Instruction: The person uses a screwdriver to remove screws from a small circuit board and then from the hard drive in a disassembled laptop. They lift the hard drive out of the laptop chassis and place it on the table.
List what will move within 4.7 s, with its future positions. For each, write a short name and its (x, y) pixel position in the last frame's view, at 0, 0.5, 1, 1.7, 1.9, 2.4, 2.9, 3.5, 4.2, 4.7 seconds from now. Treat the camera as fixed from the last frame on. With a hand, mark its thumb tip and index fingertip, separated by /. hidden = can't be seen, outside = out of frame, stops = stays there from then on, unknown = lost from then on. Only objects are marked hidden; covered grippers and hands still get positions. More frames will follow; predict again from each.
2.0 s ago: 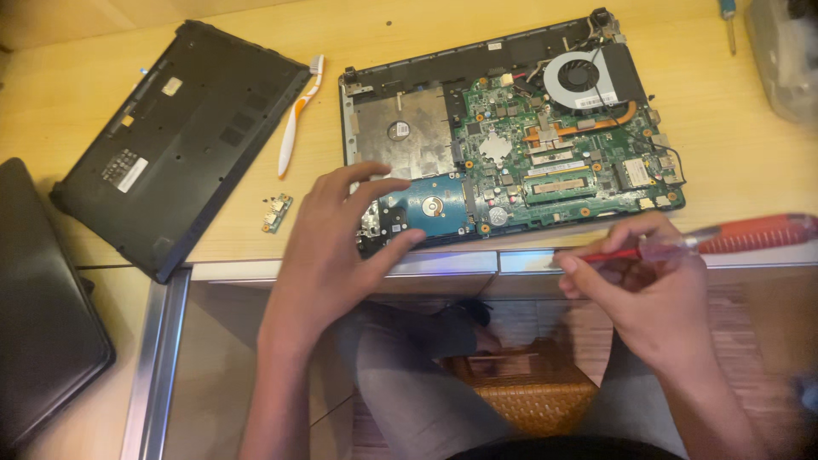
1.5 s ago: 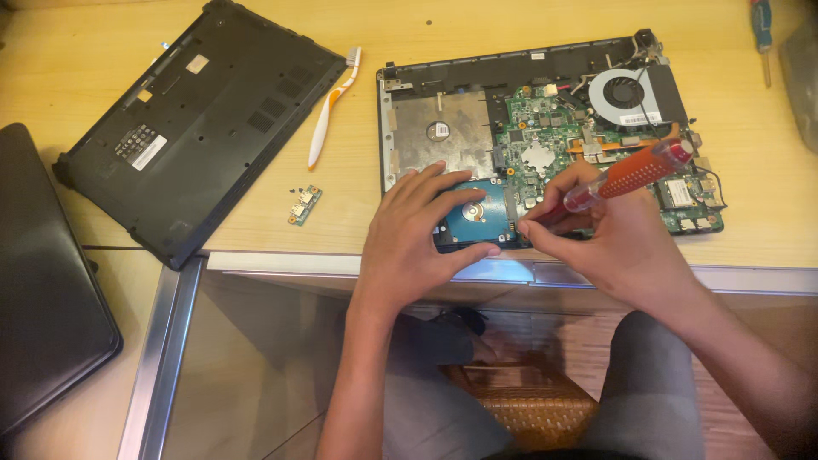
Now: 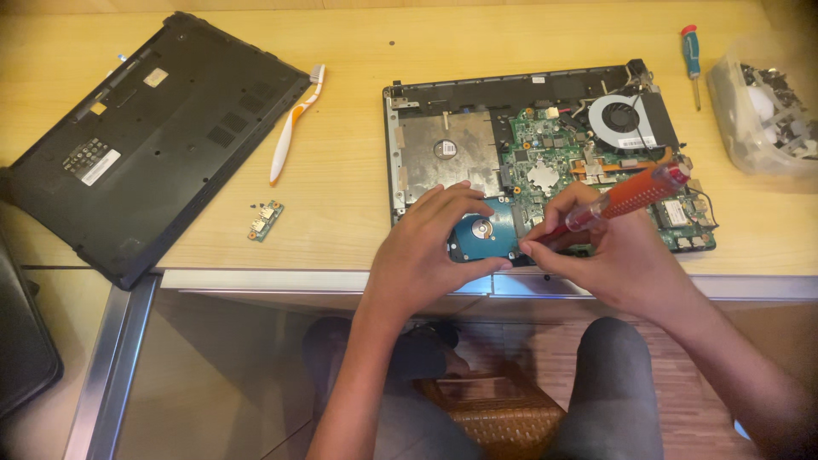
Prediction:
red-handled screwdriver: (598, 212) (599, 201) (597, 198) (566, 186) (527, 178) (549, 176) stops
left hand: (508, 268)/(488, 217) (508, 267)/(484, 223) (509, 267)/(485, 224) (566, 201)/(571, 154) (537, 191)/(526, 148) (548, 258)/(524, 172) (521, 252)/(519, 243) (524, 253)/(516, 244) stops
right hand: (527, 248)/(550, 234) (527, 246)/(554, 230) (528, 246)/(554, 227) (520, 252)/(530, 247) (544, 246)/(542, 172) (544, 150)/(544, 121) (533, 156)/(536, 128) (536, 154)/(543, 124) (533, 151)/(539, 124) (531, 153)/(539, 132)

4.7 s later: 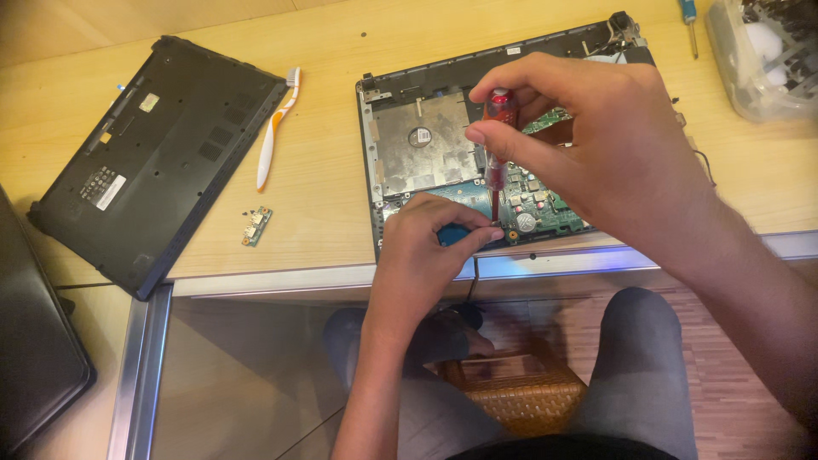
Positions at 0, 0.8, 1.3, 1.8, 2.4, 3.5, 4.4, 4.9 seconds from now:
red-handled screwdriver: (496, 156) (520, 163) (520, 166) (514, 166) (509, 166) (496, 185) (510, 177) (481, 174)
left hand: (499, 233)/(490, 232) (520, 197)/(511, 136) (521, 201)/(510, 136) (519, 199)/(508, 136) (520, 201)/(520, 159) (507, 208)/(499, 193) (533, 206)/(508, 190) (496, 210)/(500, 190)
right hand: (477, 135)/(481, 112) (528, 148)/(514, 101) (524, 149)/(509, 107) (516, 146)/(500, 109) (519, 152)/(483, 107) (485, 208)/(452, 170) (505, 161)/(508, 156) (475, 199)/(454, 156)

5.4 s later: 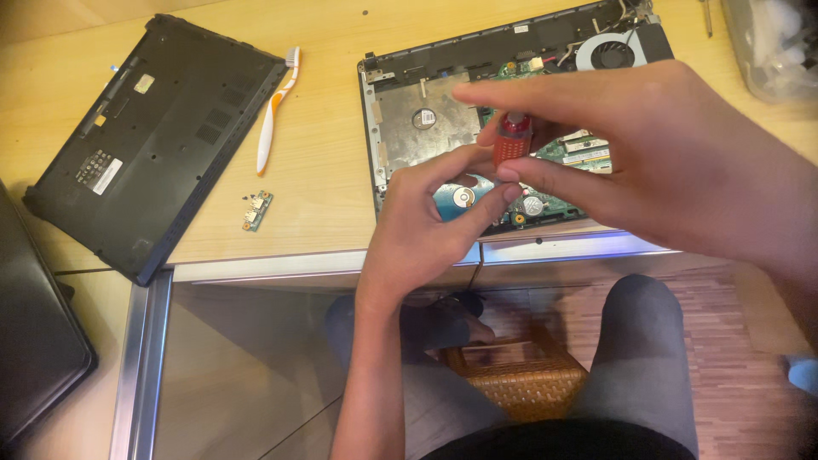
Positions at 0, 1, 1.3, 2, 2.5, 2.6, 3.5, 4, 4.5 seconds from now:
red-handled screwdriver: (511, 153) (551, 124) (538, 102) (523, 104) (522, 104) (523, 104) (513, 96) (499, 92) (501, 89)
left hand: (512, 185)/(522, 167) (468, 251)/(458, 194) (467, 241)/(455, 195) stops
right hand: (514, 175)/(458, 93) (552, 91)/(545, 31) (548, 73)/(545, 16) (520, 83)/(516, 25) (520, 83)/(515, 28) (522, 82)/(517, 30) (513, 69)/(500, 23) (521, 72)/(472, 5) (511, 61)/(479, 9)

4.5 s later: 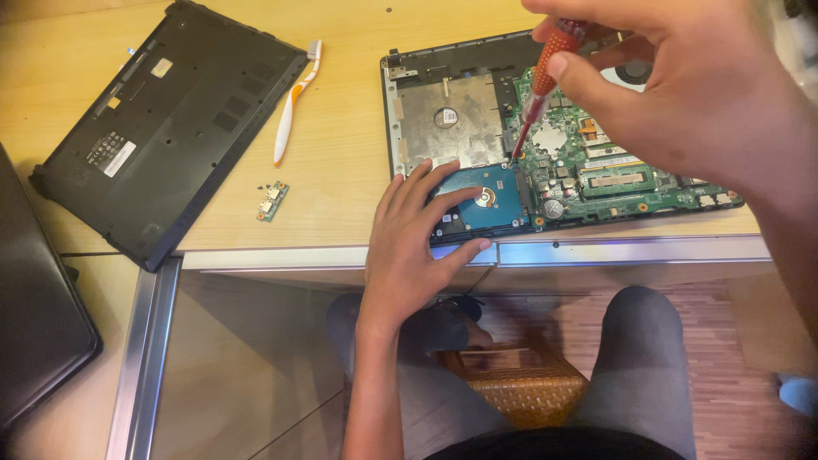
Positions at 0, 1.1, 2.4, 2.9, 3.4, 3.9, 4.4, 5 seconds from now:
red-handled screwdriver: (541, 87) (534, 93) (586, 93) (610, 91) (602, 108) (615, 131) (664, 130) (791, 125)
left hand: (487, 239)/(479, 193) (483, 231)/(456, 166) (505, 230)/(486, 188) (454, 238)/(447, 166) (468, 235)/(453, 175) (469, 232)/(456, 179) (473, 230)/(459, 179) (478, 231)/(461, 181)
right hand: (554, 59)/(525, 5) (542, 78)/(549, 33) (621, 51)/(646, 12) (653, 50)/(678, 1) (634, 68)/(658, 22) (669, 96)/(681, 75) (728, 101)/(754, 83) outside

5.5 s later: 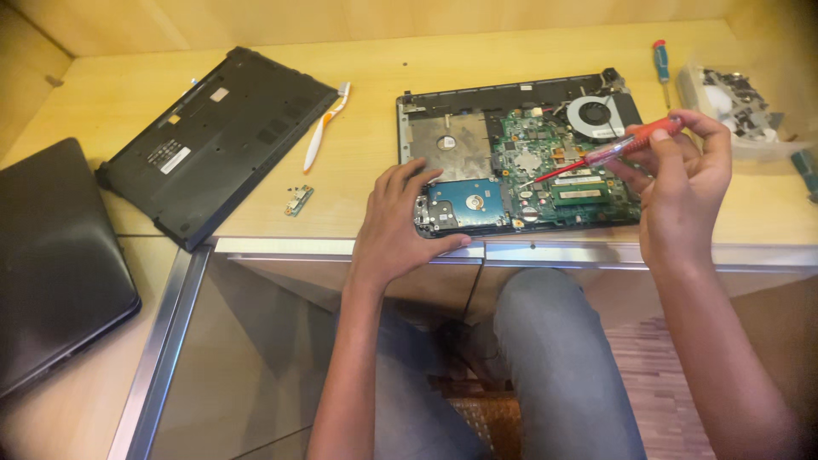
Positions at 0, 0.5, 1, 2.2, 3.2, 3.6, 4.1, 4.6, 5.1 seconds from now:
red-handled screwdriver: (607, 153) (587, 157) (584, 161) (584, 167) (609, 148) (565, 164) (562, 168) (559, 165) (541, 173)
left hand: (469, 241)/(440, 172) (470, 236)/(441, 175) (471, 238)/(439, 182) (457, 229)/(434, 180) (416, 231)/(431, 165) (415, 228)/(433, 170) (430, 216)/(431, 170) (440, 227)/(436, 172) (442, 225)/(437, 173)
right hand: (658, 132)/(678, 119) (627, 137)/(640, 124) (624, 141)/(639, 128) (624, 143)/(637, 132) (655, 140)/(666, 107) (598, 148)/(610, 116) (598, 149)/(610, 117) (592, 145)/(603, 115) (562, 169)/(579, 124)

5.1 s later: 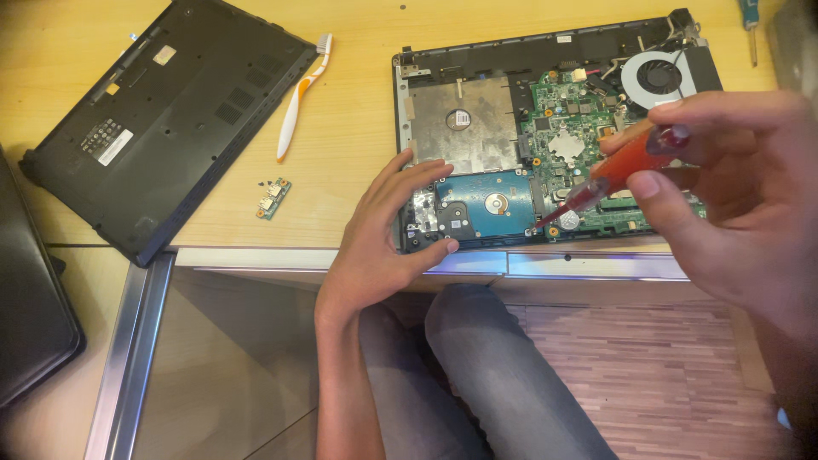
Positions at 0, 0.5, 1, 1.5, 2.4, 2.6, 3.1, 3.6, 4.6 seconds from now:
red-handled screwdriver: (603, 183) (551, 186) (570, 171) (590, 155) (778, 69) (756, 86) (715, 112) (710, 113) (670, 128)
blue hard drive: (486, 206) (486, 206) (486, 206) (486, 206) (487, 207) (489, 206) (486, 207) (481, 205) (467, 198)
left hand: (456, 241)/(449, 171) (457, 240)/(449, 169) (455, 240)/(449, 171) (459, 243)/(453, 173) (486, 251)/(475, 191) (496, 242)/(476, 196) (487, 247)/(470, 191) (497, 254)/(490, 160) (472, 239)/(458, 163)
right hand: (636, 177)/(677, 113) (574, 193)/(549, 130) (587, 162)/(582, 103) (621, 129)/(612, 68) outside outside (778, 80)/(767, 69) (772, 81)/(763, 73) (659, 132)/(695, 75)

